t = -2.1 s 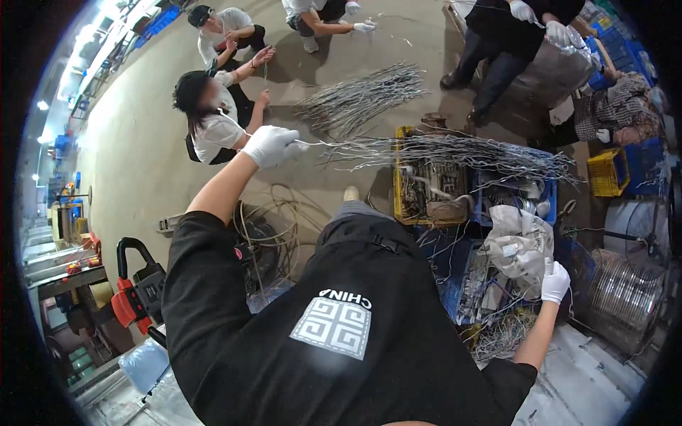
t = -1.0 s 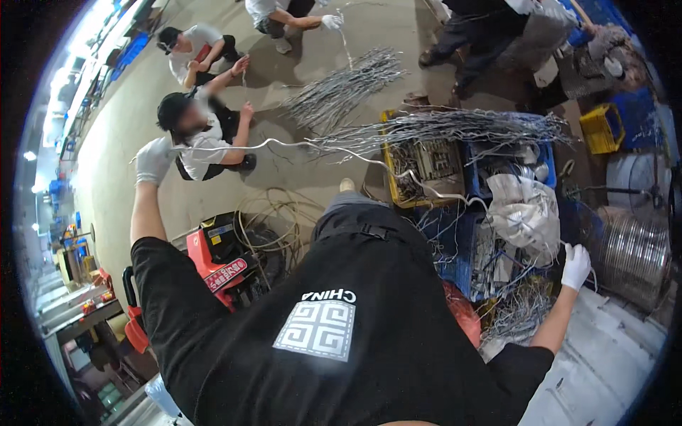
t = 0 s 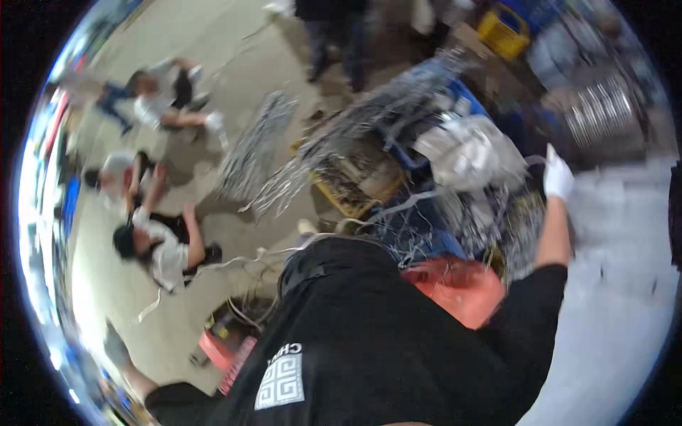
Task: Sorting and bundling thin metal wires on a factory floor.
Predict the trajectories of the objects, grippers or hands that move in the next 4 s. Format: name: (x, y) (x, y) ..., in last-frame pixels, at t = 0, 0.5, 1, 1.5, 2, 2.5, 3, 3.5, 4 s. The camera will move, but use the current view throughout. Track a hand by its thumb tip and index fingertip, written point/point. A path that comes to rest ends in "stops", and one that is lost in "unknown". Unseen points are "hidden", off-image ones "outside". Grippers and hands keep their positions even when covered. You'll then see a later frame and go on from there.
long wavy silver wire: (352, 223) (374, 270) (313, 160) (347, 116) (377, 119) (350, 142) (352, 139) (335, 151) (338, 152)
left hand: (106, 320)/(109, 317) (112, 282)/(109, 285) (194, 269)/(197, 273) (230, 227)/(220, 247) (321, 160)/(326, 167) (299, 179)/(297, 189) (294, 181)/(292, 191) (261, 188)/(258, 197) (279, 215)/(273, 224)
right hand: (553, 162)/(553, 153) (568, 200)/(577, 192) (508, 165)/(501, 168) (387, 273)/(381, 276) (392, 252)/(385, 258) (398, 295)/(389, 298) (406, 285)/(399, 290) (387, 291)/(382, 296) (374, 265)/(369, 270)

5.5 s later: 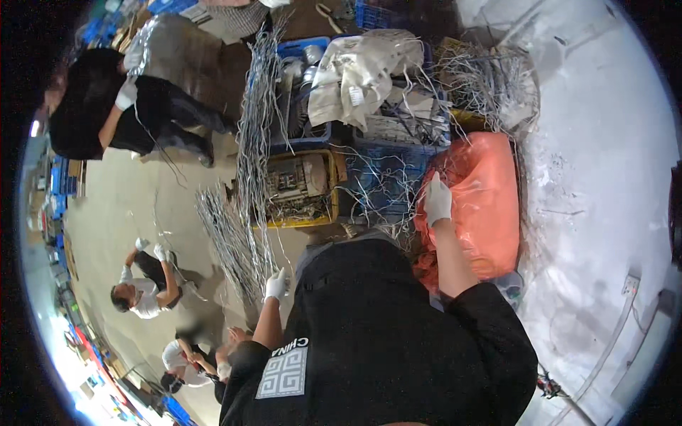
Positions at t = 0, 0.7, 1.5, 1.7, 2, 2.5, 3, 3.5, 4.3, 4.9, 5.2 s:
long kinked silver wire with a loop: hidden (282, 172) (197, 296) (184, 303) (178, 304) (186, 303) (197, 300) (196, 303) (242, 279) (230, 291) (268, 261)
left hand: (280, 270)/(287, 276) (266, 253)/(276, 256) (195, 279)/(209, 263) (183, 300)/(192, 288) (171, 308)/(177, 297) (183, 311)/(185, 295) (186, 300)/(187, 283) (188, 279)/(194, 264) (212, 264)/(220, 244) (244, 269)/(262, 246) (273, 260)/(296, 248)
right hand: (438, 177)/(428, 192) (404, 161)/(412, 178) (301, 208)/(311, 216) (295, 191)/(306, 199) (280, 188)/(283, 185) (281, 256)/(291, 254) (268, 231)/(291, 226) (276, 232)/(301, 227) (296, 181)/(316, 175) (322, 189)/(333, 192) (288, 211)/(294, 209)

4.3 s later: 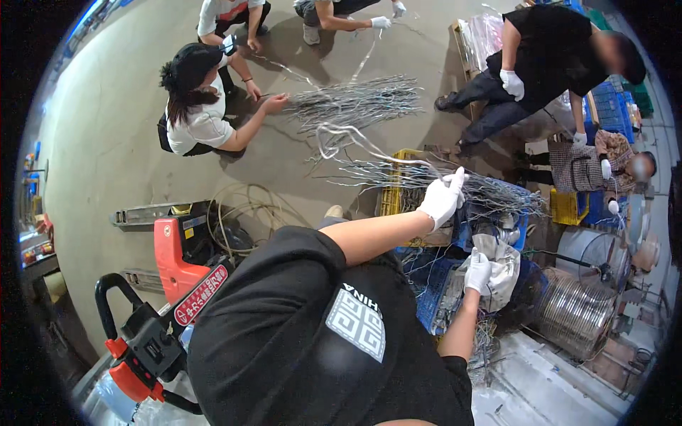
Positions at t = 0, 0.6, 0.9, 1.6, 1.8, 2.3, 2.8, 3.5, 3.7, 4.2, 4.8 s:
long kinked silver wire with a loop: (389, 159) (410, 164) (401, 194) (384, 183) (384, 187) (417, 183) (421, 189) (430, 190) (429, 188) (423, 187) (411, 182)
left hand: (460, 172)/(466, 183) (461, 221)/(467, 239) (438, 231)/(441, 254) (423, 217)/(429, 238) (422, 219)/(428, 240) (440, 239)/(440, 257) (439, 257)/(436, 270) (436, 244)/(435, 253) (435, 243)/(436, 251) (431, 242)/(433, 249) (427, 212)/(429, 228)
right hand: (474, 249)/(469, 261) (451, 259)/(442, 263) (440, 225)/(433, 225) (422, 197)/(423, 198) (434, 216)/(430, 225) (434, 225)/(425, 221) (429, 236)/(425, 236) (431, 226)/(428, 226) (432, 225)/(430, 223) (427, 225)/(424, 223) (417, 244)/(419, 240)

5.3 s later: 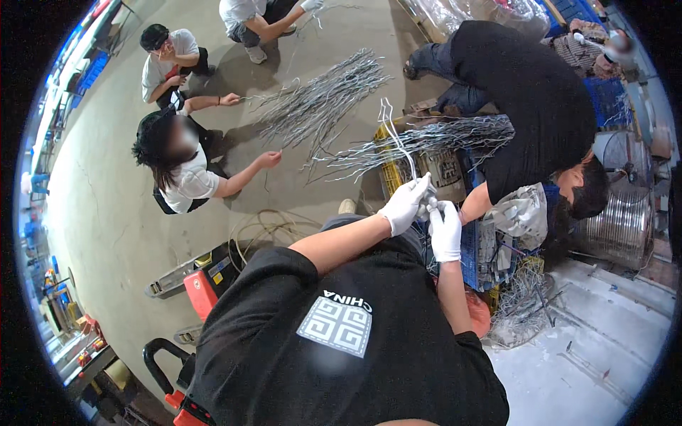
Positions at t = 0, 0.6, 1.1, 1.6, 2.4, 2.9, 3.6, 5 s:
long kinked silver wire with a loop: (403, 149) (425, 151) (454, 158) (449, 134) hidden (448, 123) (412, 189) (389, 244)
left hand: (425, 176)/(432, 192) (433, 191)/(436, 204) (433, 196)/(441, 203) (433, 189)/(440, 210) (552, 93)/(551, 98) (322, 122)/(326, 111) (373, 194)/(359, 190) (399, 193)/(387, 201)
right hand: (430, 213)/(429, 210) (433, 224)/(431, 228) (434, 223)/(435, 232) (490, 204)/(492, 214) (603, 235)/(594, 228) (558, 218)/(554, 218) (521, 227)/(515, 237) (413, 275)/(411, 287)

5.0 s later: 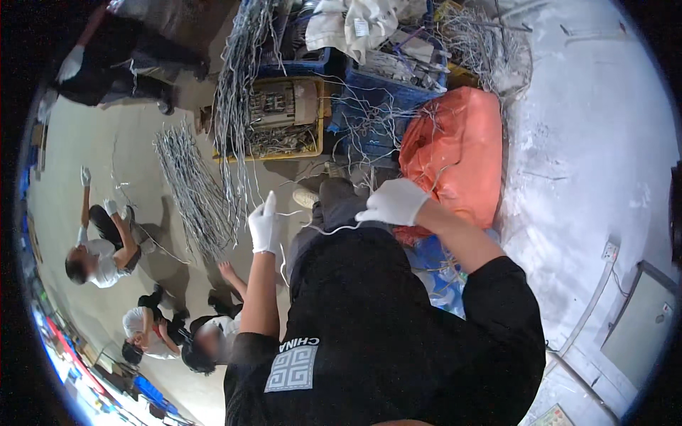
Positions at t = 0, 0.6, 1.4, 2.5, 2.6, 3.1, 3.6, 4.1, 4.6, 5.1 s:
long kinked silver wire with a loop: (320, 229) (377, 255) (376, 242) (373, 255) (372, 256) (380, 247) (380, 204) (349, 184) (302, 199) (293, 227)
tangled bunch of bent wires: (382, 126) (382, 126) (380, 116) (422, 126) (433, 128) (485, 101) (320, 85) (110, 180) (129, 256) (164, 276)
left hand: (272, 196)/(278, 211) (359, 222)/(343, 239) (365, 232)/(337, 246) (369, 258)/(339, 270) (369, 261)/(341, 273) (379, 260)/(356, 265) (392, 217)/(375, 229) (367, 195)/(356, 213) (318, 204)/(317, 224) (311, 233)/(314, 248)
right hand: (362, 219)/(381, 215) (395, 207)/(394, 225) (416, 122)/(397, 114) (451, 133)/(441, 135) (462, 133)/(450, 134) (514, 89)/(497, 87) outside/(395, 13) (60, 162)/(73, 173) (119, 260)/(126, 254) (169, 268)/(173, 265)

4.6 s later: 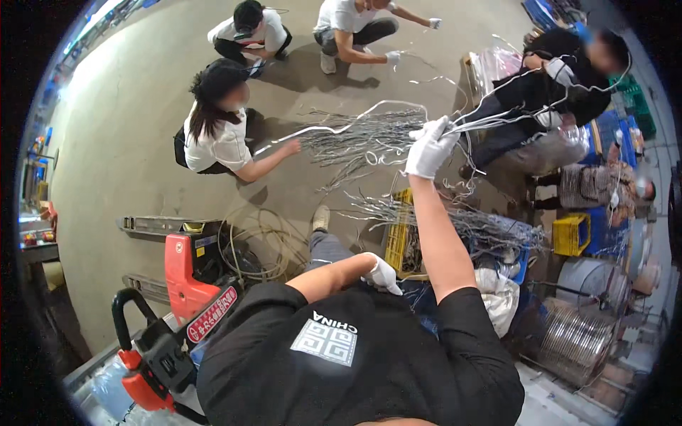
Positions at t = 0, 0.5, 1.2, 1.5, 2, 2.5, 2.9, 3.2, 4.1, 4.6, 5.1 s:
long kinked silver wire with a loop: (405, 281) (383, 272) (382, 254) (384, 255) (379, 259) (395, 261) (419, 282) (430, 304) (435, 319) (443, 312) (424, 299)
tangled bunch of bent wires: (439, 130) (361, 115) (304, 120) (297, 114) (289, 101) (289, 101) (289, 101) hidden hidden hidden hidden
left hand: (400, 293)/(380, 289) (381, 288)/(359, 286) (385, 271)/(364, 277) (386, 271)/(365, 275) (376, 272)/(355, 275) (404, 251)/(381, 245) (442, 271)/(419, 265) (442, 298)/(414, 292) (393, 292)/(361, 291) (403, 269)/(378, 260) (412, 273)/(396, 260)
right hand: (444, 120)/(438, 125) (359, 121)/(358, 126) (307, 135)/(311, 132) (301, 145)/(306, 142) (343, 163)/(343, 165) (399, 270)/(400, 267) (401, 303)/(403, 306) (431, 312)/(432, 321) (468, 335)/(470, 342) (476, 333)/(479, 342) (462, 346)/(464, 355)

